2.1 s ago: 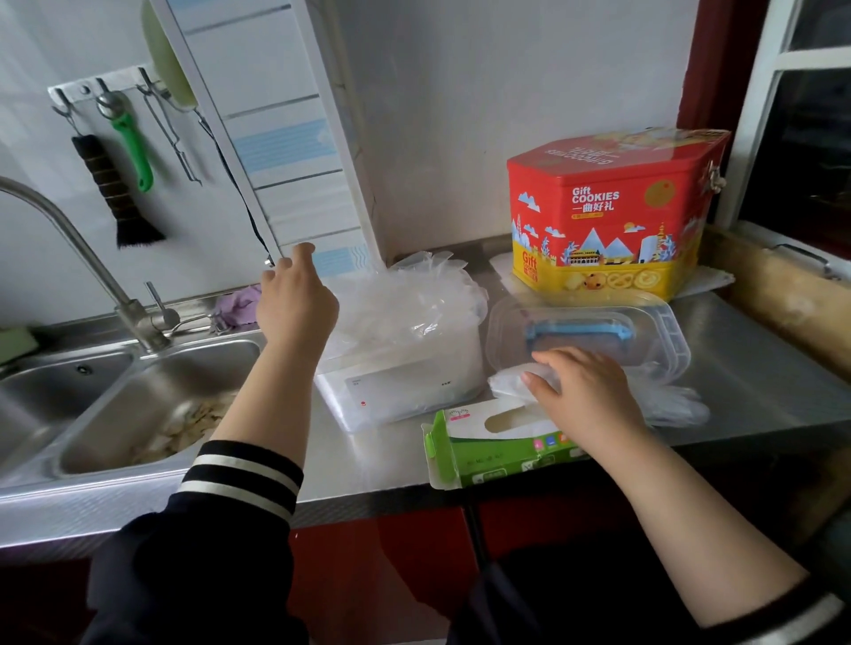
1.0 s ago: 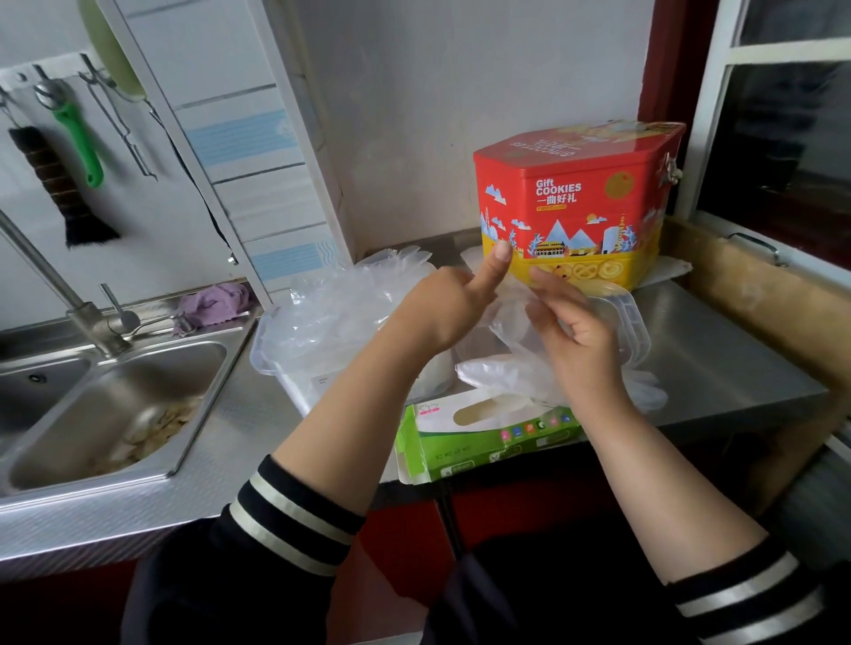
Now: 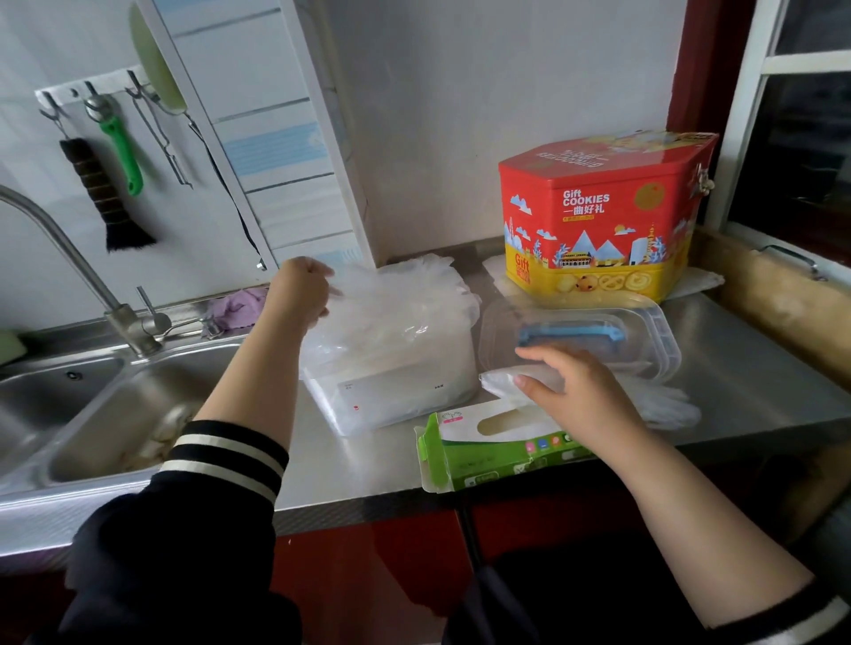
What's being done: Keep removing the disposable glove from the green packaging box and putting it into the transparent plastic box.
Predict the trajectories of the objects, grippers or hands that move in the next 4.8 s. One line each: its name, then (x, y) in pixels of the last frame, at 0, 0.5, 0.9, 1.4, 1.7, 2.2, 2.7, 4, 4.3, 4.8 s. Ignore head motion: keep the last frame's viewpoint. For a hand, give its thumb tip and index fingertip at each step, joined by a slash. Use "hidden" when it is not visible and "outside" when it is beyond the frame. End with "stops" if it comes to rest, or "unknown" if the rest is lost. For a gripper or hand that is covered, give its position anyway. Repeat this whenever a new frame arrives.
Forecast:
bunch of clear disposable gloves: (592, 395) (591, 398) (588, 394) (615, 402) (607, 402) (575, 407) (589, 407) (589, 407) (589, 407) (570, 397)
clear disposable glove: hidden hidden hidden hidden (528, 368) (521, 369) (529, 385) (579, 311) (481, 260) (384, 299)
left hand: (308, 275)/(332, 274) (341, 253)/(327, 234) (481, 275)/(485, 284) (520, 342)/(530, 344) (522, 369)/(505, 347) (507, 380)/(486, 377) (491, 391)/(481, 364) (528, 277)/(548, 273) (404, 213)/(421, 189) (302, 279)/(282, 249)
right hand: (517, 378)/(516, 349) (518, 385)/(518, 378) (535, 344)/(531, 340) (528, 364)/(527, 373) (552, 346)/(545, 346) (540, 353)/(546, 354) (553, 336)/(550, 331) (531, 380)/(542, 373) (520, 374)/(536, 348) (507, 391)/(518, 376)

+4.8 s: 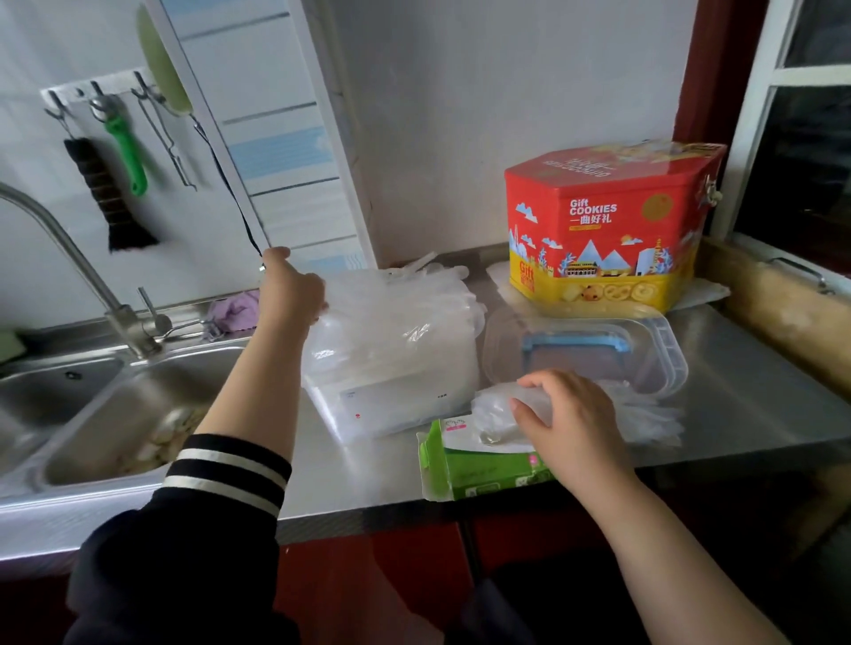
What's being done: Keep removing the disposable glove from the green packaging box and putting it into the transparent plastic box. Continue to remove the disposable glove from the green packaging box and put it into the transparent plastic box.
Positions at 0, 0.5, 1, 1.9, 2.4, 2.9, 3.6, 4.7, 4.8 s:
clear disposable glove: hidden hidden (523, 353) (532, 347) (392, 299) (389, 304) hidden hidden hidden
clear disposable glove: hidden hidden hidden hidden hidden hidden (515, 340) (488, 267) (440, 264)
left hand: (305, 285)/(286, 253) (332, 305)/(310, 286) (508, 304)/(503, 321) (525, 297)/(537, 321) (347, 279)/(347, 270) (339, 276)/(312, 274) (496, 309)/(500, 317) (428, 208)/(431, 226) (390, 210)/(394, 232)
right hand: (511, 402)/(523, 387) (502, 411)/(508, 391) (538, 353)/(531, 359) (537, 337)/(530, 312) (529, 364)/(529, 349) (513, 410)/(514, 390) (537, 362)/(530, 354) (562, 349)/(570, 326) (554, 355)/(564, 333)

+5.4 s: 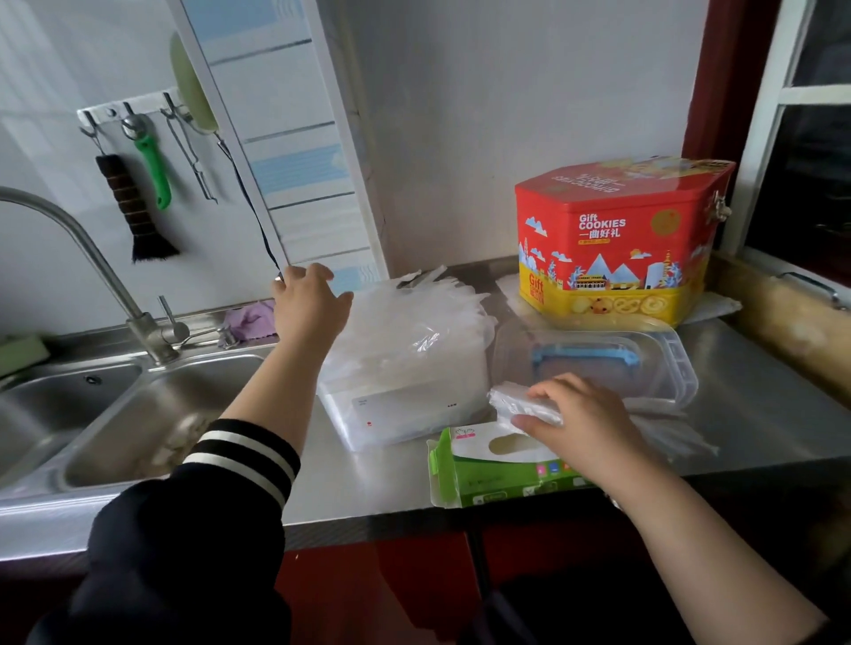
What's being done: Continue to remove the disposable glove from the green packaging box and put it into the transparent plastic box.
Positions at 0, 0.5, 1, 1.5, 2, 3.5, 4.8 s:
bunch of clear disposable gloves: (596, 418) (592, 408) (596, 415) (579, 418) (602, 434) (583, 405) (580, 419)
clear disposable glove: hidden hidden (535, 378) (573, 361) (540, 362) hidden hidden
clear disposable glove: hidden hidden hidden hidden hidden (511, 336) (466, 284)
left hand: (345, 294)/(326, 278) (486, 288)/(489, 290) (520, 353)/(512, 353) (501, 394)/(510, 391) (507, 290)/(579, 350) (478, 282)/(486, 289) (405, 241)/(414, 252)
right hand: (513, 415)/(528, 391) (545, 375)/(544, 378) (548, 373)/(540, 371) (596, 355)/(574, 364) (556, 375)/(544, 347) (545, 377)/(546, 400) (561, 362)/(551, 333)

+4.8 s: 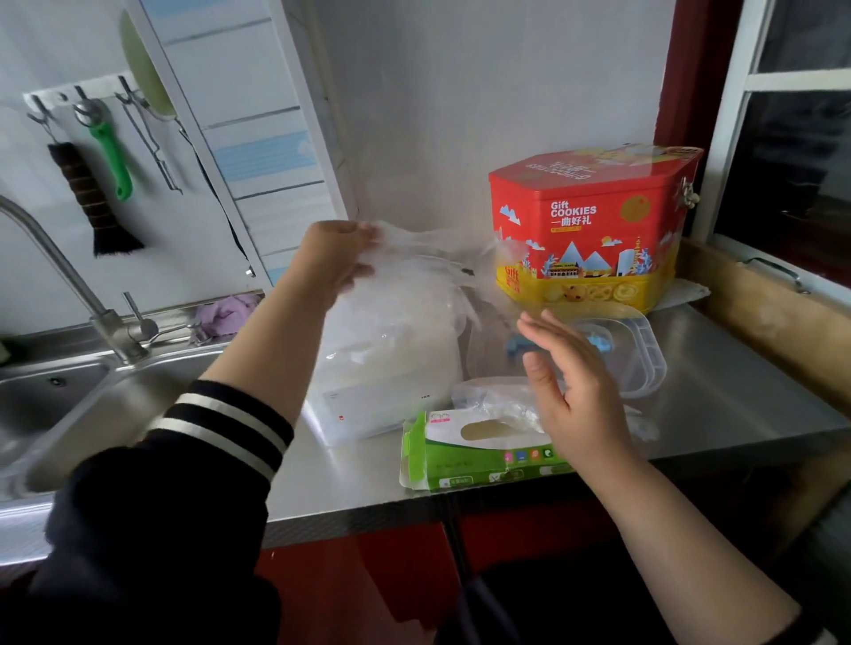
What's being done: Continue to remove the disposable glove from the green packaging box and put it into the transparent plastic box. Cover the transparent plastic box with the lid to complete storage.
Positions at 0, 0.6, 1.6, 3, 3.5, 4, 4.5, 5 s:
bunch of clear disposable gloves: (545, 406) (545, 406) (545, 406) (532, 403) (551, 354) (559, 382) hidden hidden
clear disposable glove: (436, 273) (381, 304) hidden hidden hidden hidden hidden hidden
clear disposable glove: hidden hidden (505, 330) (388, 306) hidden hidden hidden hidden
clear disposable glove: hidden hidden hidden hidden hidden hidden (530, 372) (522, 390)
left hand: (371, 229)/(380, 240) (323, 276)/(313, 268) (493, 254)/(525, 323) (326, 243)/(320, 227) (492, 312)/(498, 341) (525, 340)/(508, 348) (486, 337)/(499, 305) (455, 349)/(478, 267)
right hand: (527, 349)/(519, 320) (496, 390)/(505, 361) (534, 339)/(520, 321) (503, 412)/(501, 380) (561, 313)/(547, 329) (563, 324)/(549, 321) (680, 303)/(650, 289) (582, 296)/(508, 323)

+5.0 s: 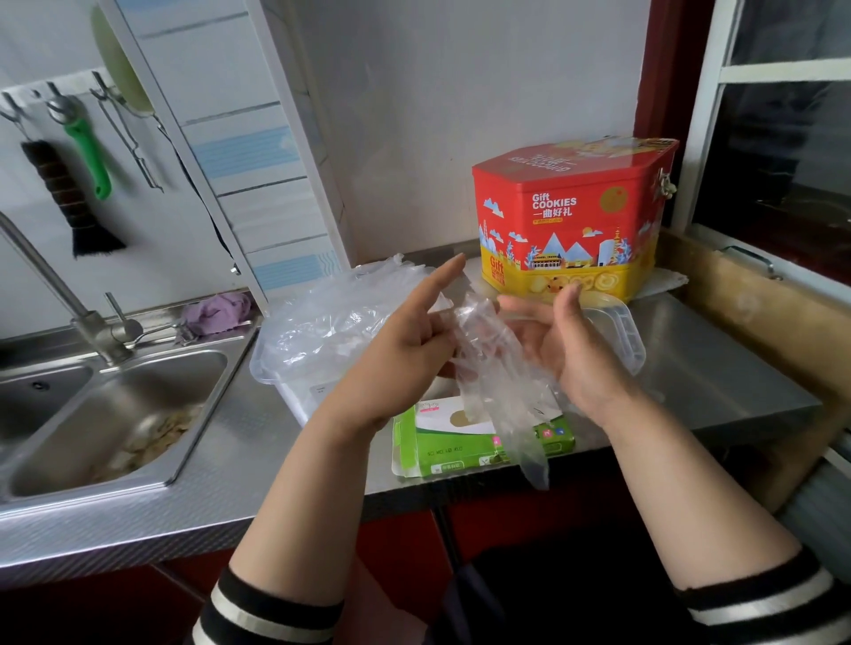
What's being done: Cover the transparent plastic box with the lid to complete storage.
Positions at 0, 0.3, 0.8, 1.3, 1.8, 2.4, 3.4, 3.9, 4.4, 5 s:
clear disposable glove: (505, 379) (495, 381) (485, 395) (520, 425) (464, 350) (359, 303) (344, 304) hidden hidden hidden
clear disposable glove: hidden hidden hidden hidden hidden (543, 390) (511, 333) (416, 266) (330, 299) (347, 304)
left hand: (439, 340)/(460, 259) (421, 357)/(450, 283) (433, 365)/(460, 309) (495, 370)/(471, 315) (418, 253)/(420, 274) (279, 263)/(274, 273) (480, 280)/(464, 280) (359, 244)/(335, 188) (248, 292)/(241, 258) (321, 328)/(319, 290)
right hand: (559, 285)/(491, 314) (514, 301)/(506, 315) (492, 345)/(483, 358) (491, 351)/(470, 329) (522, 331)/(524, 306) (525, 360)/(522, 349) (533, 331)/(530, 319) (428, 330)/(428, 293) (363, 301)/(373, 273) (362, 329)/(354, 271)

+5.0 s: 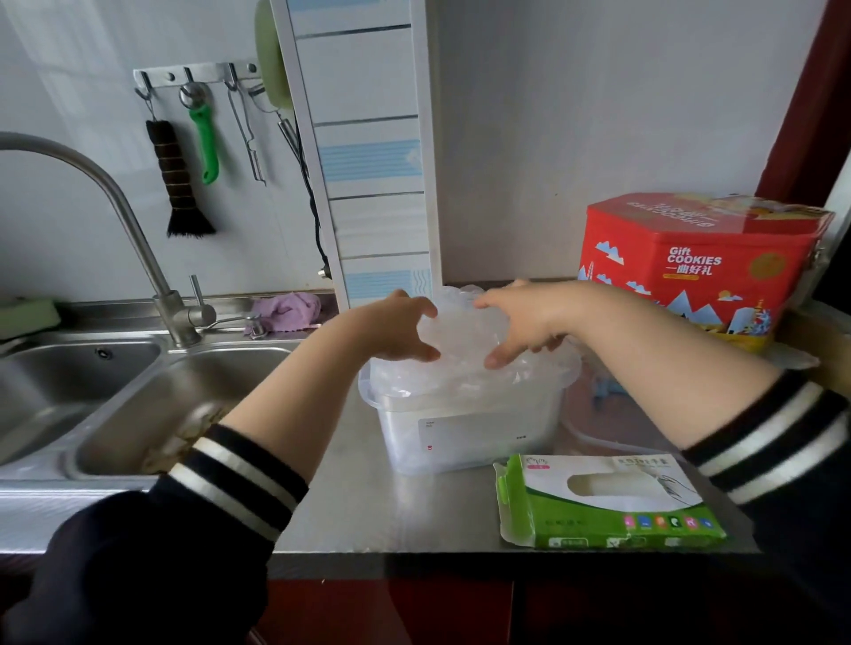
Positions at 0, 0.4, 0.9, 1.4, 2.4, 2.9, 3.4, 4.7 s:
clear plastic lid with blue handle: (638, 406) (638, 406) (638, 406) (638, 406) (617, 322) (531, 213) (467, 334) (492, 332)
transparent plastic storage box: (469, 404) (469, 404) (469, 404) (469, 404) (469, 404) (469, 404) (469, 404) (493, 385)
left hand: (436, 356)/(431, 313) (405, 389)/(437, 362) (415, 391)/(434, 385) (409, 305)/(413, 301) (431, 395)/(421, 388) (423, 308)/(395, 304) (387, 358)/(402, 341) (410, 332)/(402, 318)
right hand: (485, 366)/(473, 299) (497, 383)/(475, 369) (485, 394)/(473, 382) (586, 284)/(576, 286) (635, 275)/(629, 277) (669, 222)/(667, 219) (578, 352)/(577, 356) (570, 333)/(576, 338)

